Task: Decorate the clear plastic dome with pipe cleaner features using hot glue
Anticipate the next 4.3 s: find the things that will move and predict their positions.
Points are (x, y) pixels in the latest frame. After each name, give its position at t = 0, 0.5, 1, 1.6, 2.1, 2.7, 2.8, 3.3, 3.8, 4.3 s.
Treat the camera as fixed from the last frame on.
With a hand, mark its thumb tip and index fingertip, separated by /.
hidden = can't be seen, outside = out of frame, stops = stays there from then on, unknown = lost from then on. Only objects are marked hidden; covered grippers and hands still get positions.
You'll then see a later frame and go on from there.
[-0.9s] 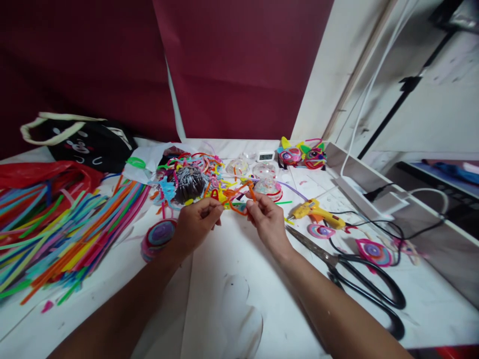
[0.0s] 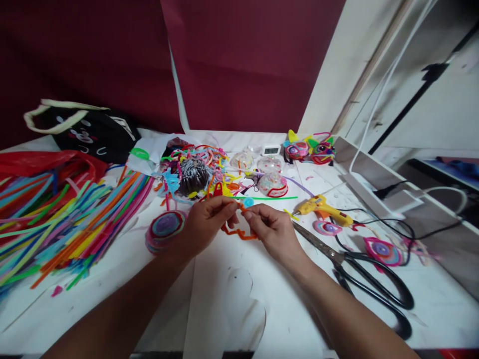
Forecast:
orange pipe cleaner: (239, 232) (241, 243) (259, 233) (245, 245) (245, 249) (239, 222) (242, 225) (247, 226) (244, 219) (248, 232)
left hand: (239, 205)/(240, 213) (241, 213)/(242, 217) (243, 221)/(248, 221) (239, 217)/(242, 214) (242, 217)/(242, 220) (236, 211)/(235, 216) (234, 209)/(234, 213) (234, 207)/(234, 211) (236, 207)/(234, 213) (240, 214)/(238, 225)
right hand: (246, 213)/(242, 220) (244, 218)/(244, 227) (254, 228)/(257, 234) (247, 218)/(244, 218) (248, 221)/(246, 226) (248, 230)/(248, 237) (254, 222)/(255, 226) (258, 204)/(258, 202) (246, 223)/(242, 212) (246, 223)/(241, 222)

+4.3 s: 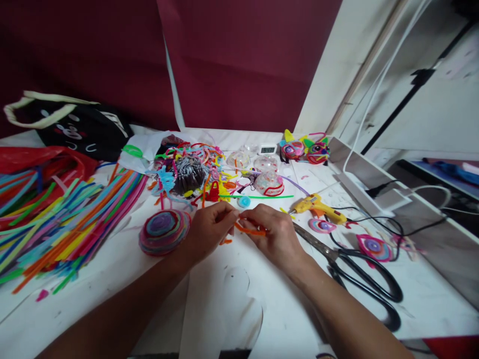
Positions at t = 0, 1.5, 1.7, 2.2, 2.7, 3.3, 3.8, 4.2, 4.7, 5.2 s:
orange pipe cleaner: (245, 230) (253, 217) (253, 214) (249, 211) (255, 199) (263, 205) (252, 191) (235, 193) (224, 203) (217, 183)
left hand: (237, 212)/(235, 224) (239, 214)/(239, 218) (237, 212)/(236, 216) (236, 211)/(235, 219) (238, 207)/(242, 214) (246, 214)/(250, 222) (237, 218)/(238, 226) (221, 224)/(225, 231) (211, 218)/(214, 223) (218, 193)/(218, 196)
right hand: (243, 222)/(238, 221) (252, 214)/(250, 216) (255, 210)/(254, 214) (253, 210)/(256, 214) (268, 195)/(267, 200) (250, 206)/(251, 219) (244, 193)/(253, 205) (232, 187)/(239, 196) (256, 177)/(259, 175) (269, 195)/(263, 172)

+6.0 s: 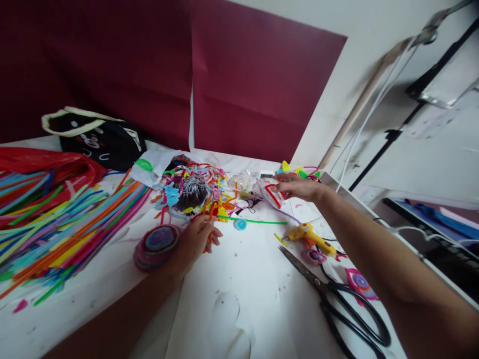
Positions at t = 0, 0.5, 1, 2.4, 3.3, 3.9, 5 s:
orange pipe cleaner: (213, 208) (229, 233) (231, 234) (238, 226) stops
clear plastic dome with red mouth: (272, 192) (266, 235) (246, 265) (257, 262) (256, 264) (253, 265) (256, 273)
black-handled scissors: (332, 295) (332, 295) (332, 295) (331, 286) (324, 268) stops
small pink pipe cleaner spiral: hidden hidden hidden (262, 271) (265, 271) (265, 271) (258, 260)
left hand: (218, 220)/(217, 221) (219, 229)/(218, 216) (229, 240)/(234, 233) (240, 258)/(248, 243) (244, 263)/(251, 244) (244, 273)/(252, 246) (250, 261)/(253, 258)
right hand: (272, 190)/(269, 181) (270, 249)/(266, 209) (239, 288)/(253, 235) (357, 315)/(353, 301) (329, 294)/(324, 279) (267, 278)/(267, 272) (260, 257)/(265, 266)

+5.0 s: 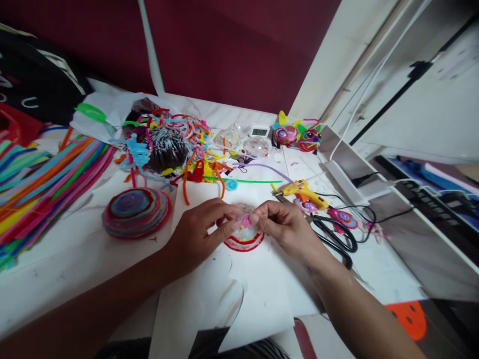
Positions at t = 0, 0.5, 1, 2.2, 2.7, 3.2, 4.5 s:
small pink pipe cleaner spiral: (247, 220) (253, 215) (262, 205) (262, 206) (262, 207) (261, 214) (257, 214)
left hand: (239, 223)/(242, 219) (253, 213)/(246, 224) (261, 199)/(255, 207) (259, 204)/(254, 209) (261, 207)/(256, 214) (261, 213)/(258, 220) (256, 209)/(252, 221)
right hand: (250, 218)/(256, 226) (257, 218)/(255, 220) (259, 219)/(263, 216) (261, 210)/(266, 214) (265, 210)/(267, 216) (269, 219)/(269, 225) (263, 216)/(266, 222)

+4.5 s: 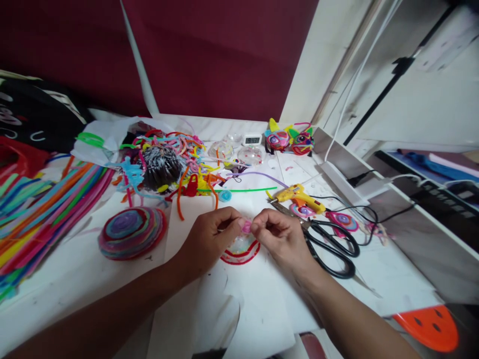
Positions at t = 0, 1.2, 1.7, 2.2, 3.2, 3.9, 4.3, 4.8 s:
small pink pipe cleaner spiral: (246, 226) (257, 210) (257, 208) (257, 208) (258, 210) stops
left hand: (245, 221)/(242, 234) (258, 214)/(262, 207) (256, 211)/(262, 205) (256, 211)/(262, 205) (258, 213)/(256, 218) (258, 209)/(254, 224) (256, 212)/(253, 217) (256, 215)/(255, 222)
right hand: (252, 229)/(256, 234) (263, 212)/(263, 218) (262, 209)/(260, 217) (263, 208)/(261, 218) (261, 211)/(264, 223) (263, 205)/(263, 213) (262, 207)/(261, 214) (259, 212)/(260, 219)

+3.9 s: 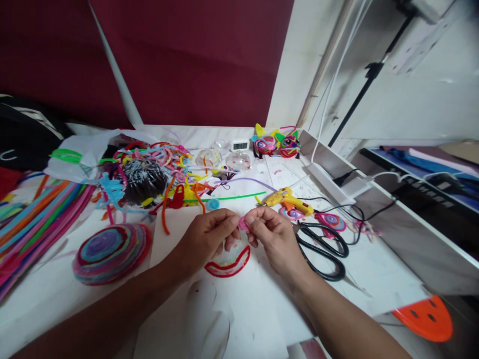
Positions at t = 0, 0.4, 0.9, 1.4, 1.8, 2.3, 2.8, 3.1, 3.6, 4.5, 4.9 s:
left hand: (242, 220)/(239, 235) (240, 223)/(238, 228) (240, 226)/(239, 233) (242, 223)/(239, 230) (240, 220)/(236, 232) (241, 220)/(237, 234) (239, 222)/(237, 235) (238, 224)/(237, 237) (238, 223)/(240, 221) (238, 229)/(245, 218) (238, 230)/(247, 220)
right hand: (245, 216)/(247, 223) (245, 217)/(246, 224) (243, 222)/(245, 230) (245, 217)/(245, 225) (241, 220)/(243, 226) (242, 219)/(244, 226) (240, 222)/(242, 227) (240, 225)/(241, 230) (243, 220)/(245, 229) (243, 221)/(243, 231) (240, 226)/(242, 235)

